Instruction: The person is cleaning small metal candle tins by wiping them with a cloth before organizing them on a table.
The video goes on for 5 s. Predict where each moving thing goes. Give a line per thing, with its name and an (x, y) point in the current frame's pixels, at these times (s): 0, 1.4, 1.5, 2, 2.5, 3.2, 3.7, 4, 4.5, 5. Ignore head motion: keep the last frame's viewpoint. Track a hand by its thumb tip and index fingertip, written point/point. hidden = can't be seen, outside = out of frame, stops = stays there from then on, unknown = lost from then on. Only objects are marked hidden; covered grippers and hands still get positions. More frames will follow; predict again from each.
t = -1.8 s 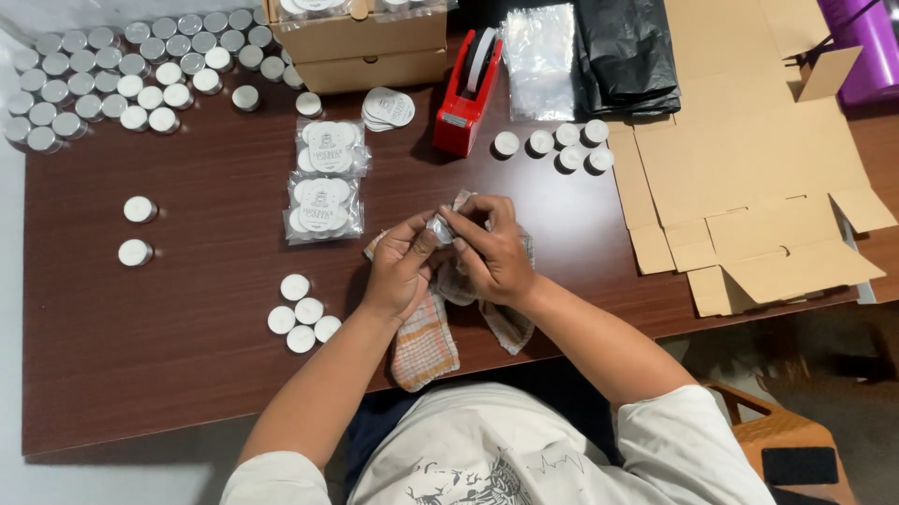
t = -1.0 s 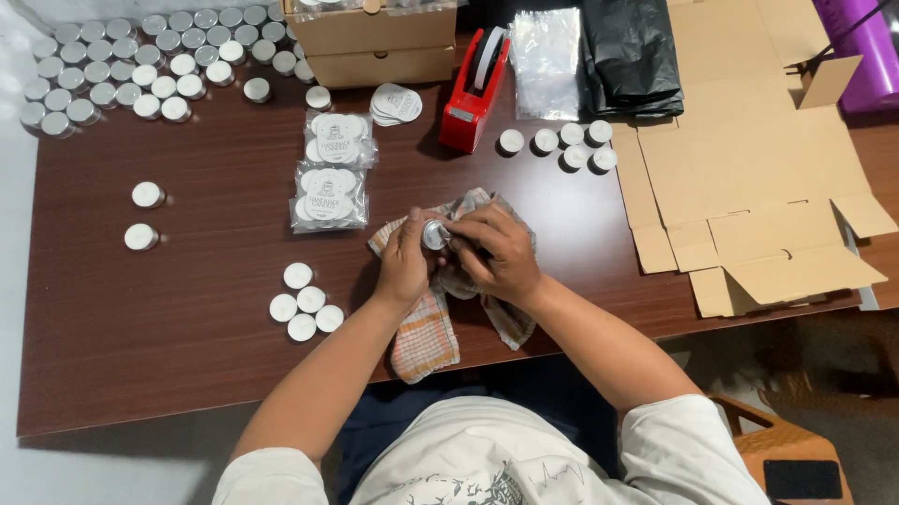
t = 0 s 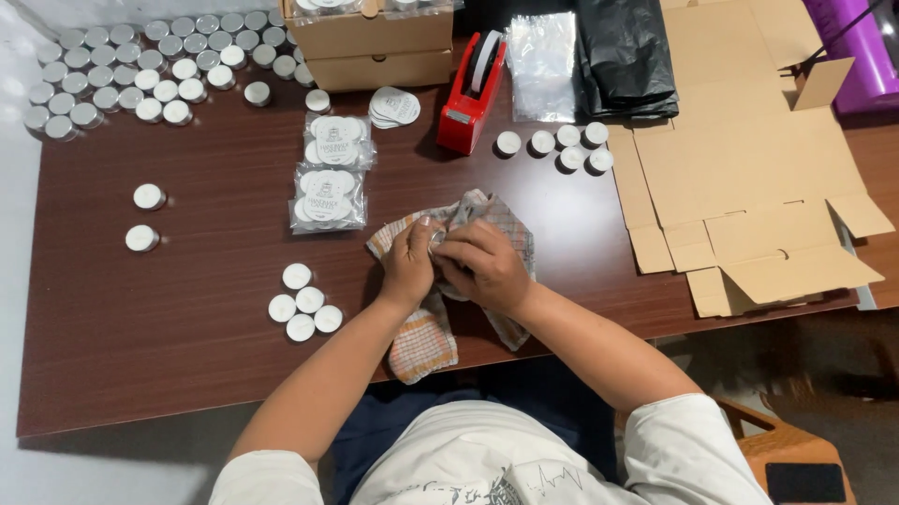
left hand: (422, 216)/(440, 230) (444, 219)/(446, 197) (452, 223)/(452, 197) (453, 224)/(454, 202) (452, 223)/(453, 201) (440, 216)/(442, 195) (447, 222)/(444, 193) (455, 228)/(450, 199) stops
right hand: (437, 250)/(433, 248) (468, 217)/(462, 208) (467, 221)/(459, 209) (463, 225)/(454, 215) (469, 225)/(459, 215) (469, 221)/(459, 212) (465, 218)/(457, 209) (465, 220)/(456, 212) (464, 230)/(455, 221) (466, 228)/(448, 228)

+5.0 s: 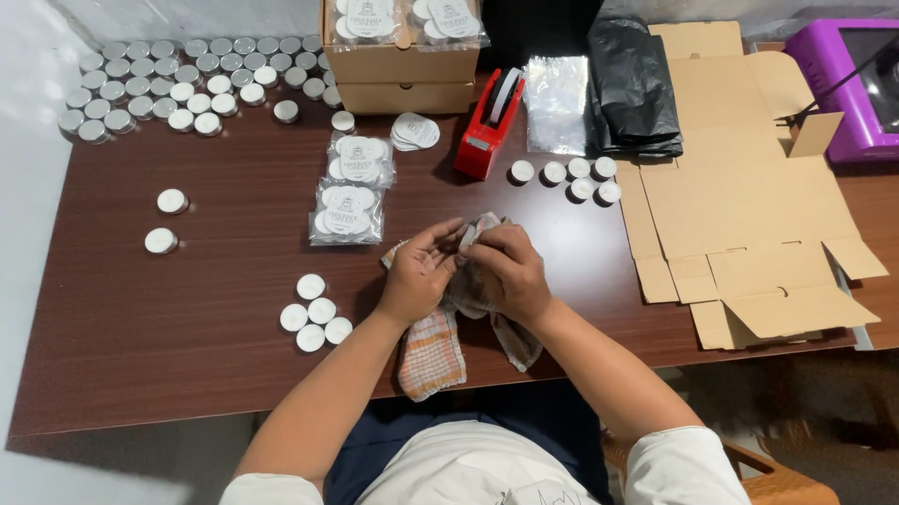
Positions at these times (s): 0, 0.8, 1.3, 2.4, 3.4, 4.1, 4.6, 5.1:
small metal candle tin: (462, 248) (462, 248) (462, 248) (462, 248) (462, 248) (556, 194) stops
left hand: (467, 254)/(462, 220) (468, 256)/(465, 223) (462, 246)/(457, 215) (448, 236)/(448, 217) (474, 252)/(462, 228) (490, 272)/(481, 254) (396, 269)/(399, 246) (317, 290)/(308, 269)
right hand: (481, 249)/(464, 248) (477, 250)/(458, 251) (482, 238)/(466, 227) (474, 242)/(467, 233) (478, 247)/(471, 226) (558, 198)/(571, 197) (484, 245)/(479, 230) (484, 239)/(494, 206)

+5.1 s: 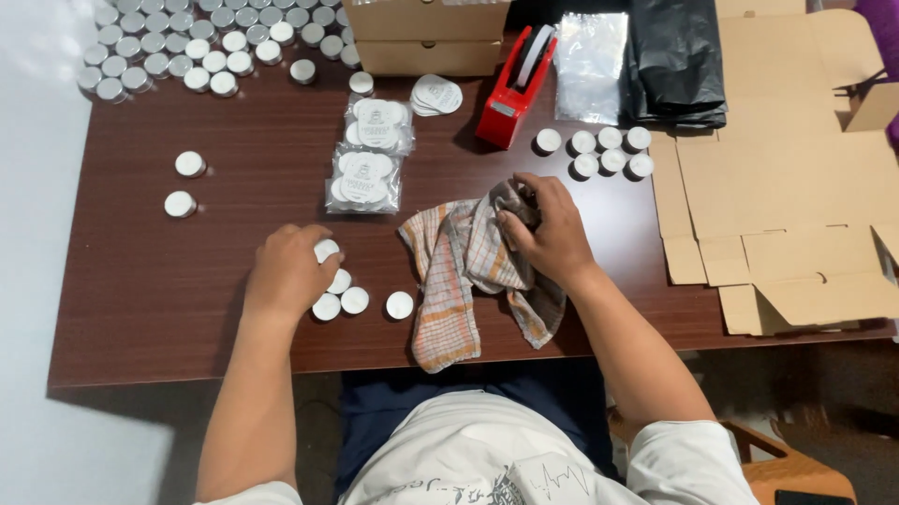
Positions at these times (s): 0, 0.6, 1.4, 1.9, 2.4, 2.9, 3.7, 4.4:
left hand: (332, 258)/(324, 236) (503, 231)/(498, 200) (476, 231)/(466, 192) (468, 224)/(465, 189) (465, 211)/(463, 184) (464, 207)/(465, 184) (466, 206)/(473, 185) (438, 199)/(456, 186)
right hand: (505, 211)/(517, 176) (525, 205)/(521, 186) (494, 222)/(472, 215) (482, 236)/(468, 209) (461, 262)/(459, 205) (466, 250)/(467, 193) (456, 276)/(455, 210) (473, 245)/(454, 224)

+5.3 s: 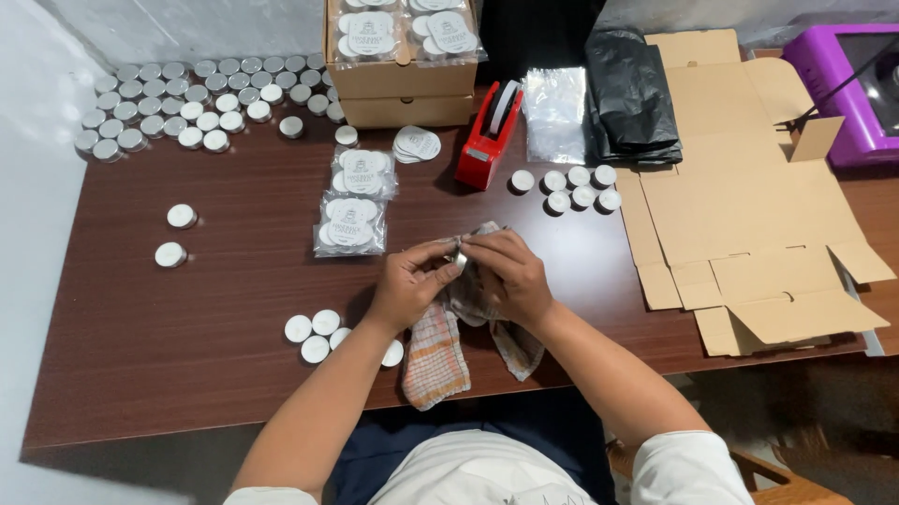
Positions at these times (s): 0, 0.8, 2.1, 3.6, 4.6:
left hand: (462, 267)/(457, 243) (464, 269)/(451, 231) (438, 248)/(444, 225) (453, 253)/(453, 230) (467, 265)/(456, 245)
right hand: (478, 250)/(459, 245) (474, 249)/(457, 246) (470, 256)/(448, 239) (471, 247)/(458, 244) (523, 222)/(526, 203)

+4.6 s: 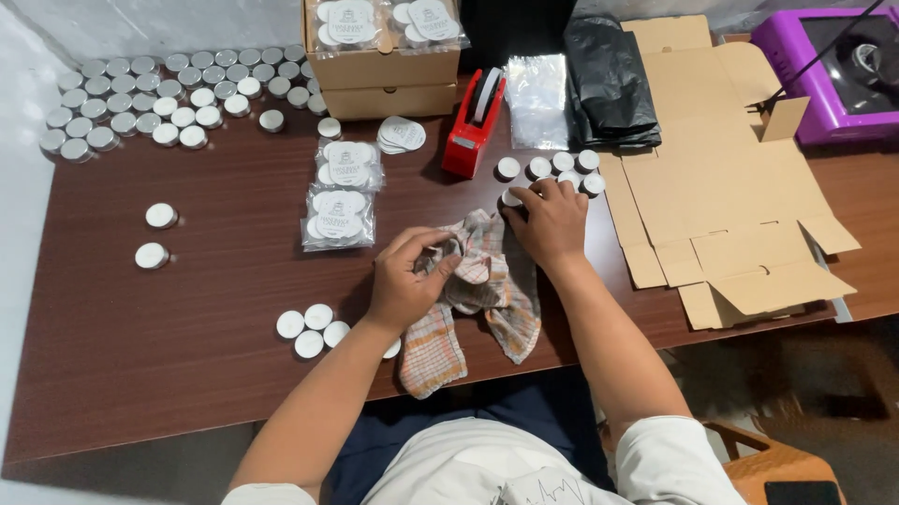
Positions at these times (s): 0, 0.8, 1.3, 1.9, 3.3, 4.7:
left hand: (462, 253)/(450, 233) (378, 373)/(350, 297) (357, 304)/(351, 277) (354, 289)/(355, 269) (460, 251)/(458, 234) (430, 230)/(432, 212)
right hand: (512, 211)/(515, 192) (455, 271)/(447, 260) (456, 272)/(449, 261) (460, 266)/(453, 257) (456, 245)/(438, 249) (433, 281)/(431, 222)

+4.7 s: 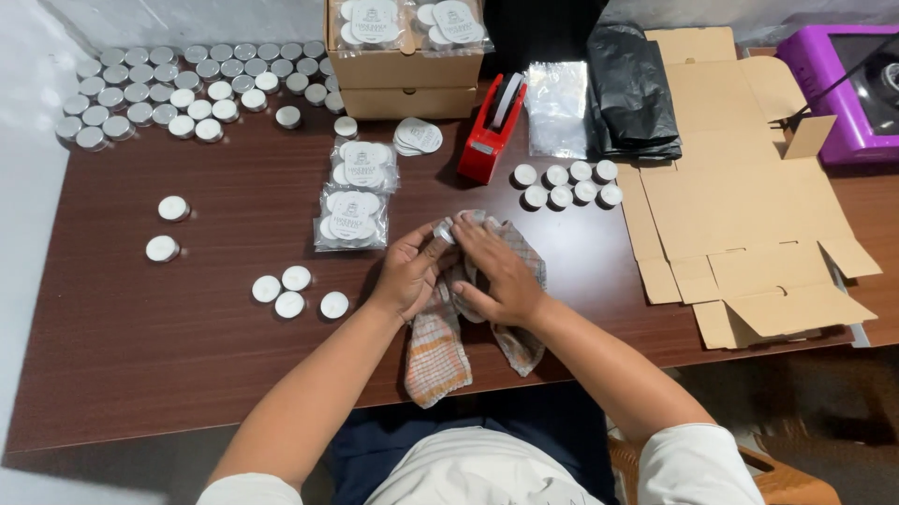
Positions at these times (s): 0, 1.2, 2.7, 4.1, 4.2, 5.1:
left hand: (449, 235)/(451, 217) (465, 251)/(468, 236) (480, 257)/(479, 255) (478, 291)/(480, 291) (482, 271)/(482, 262) (481, 274)/(481, 278)
right hand: (450, 286)/(450, 227) (453, 319)/(459, 222) (473, 309)/(468, 214) (478, 298)/(469, 205) (478, 318)/(464, 220) (472, 326)/(461, 224)

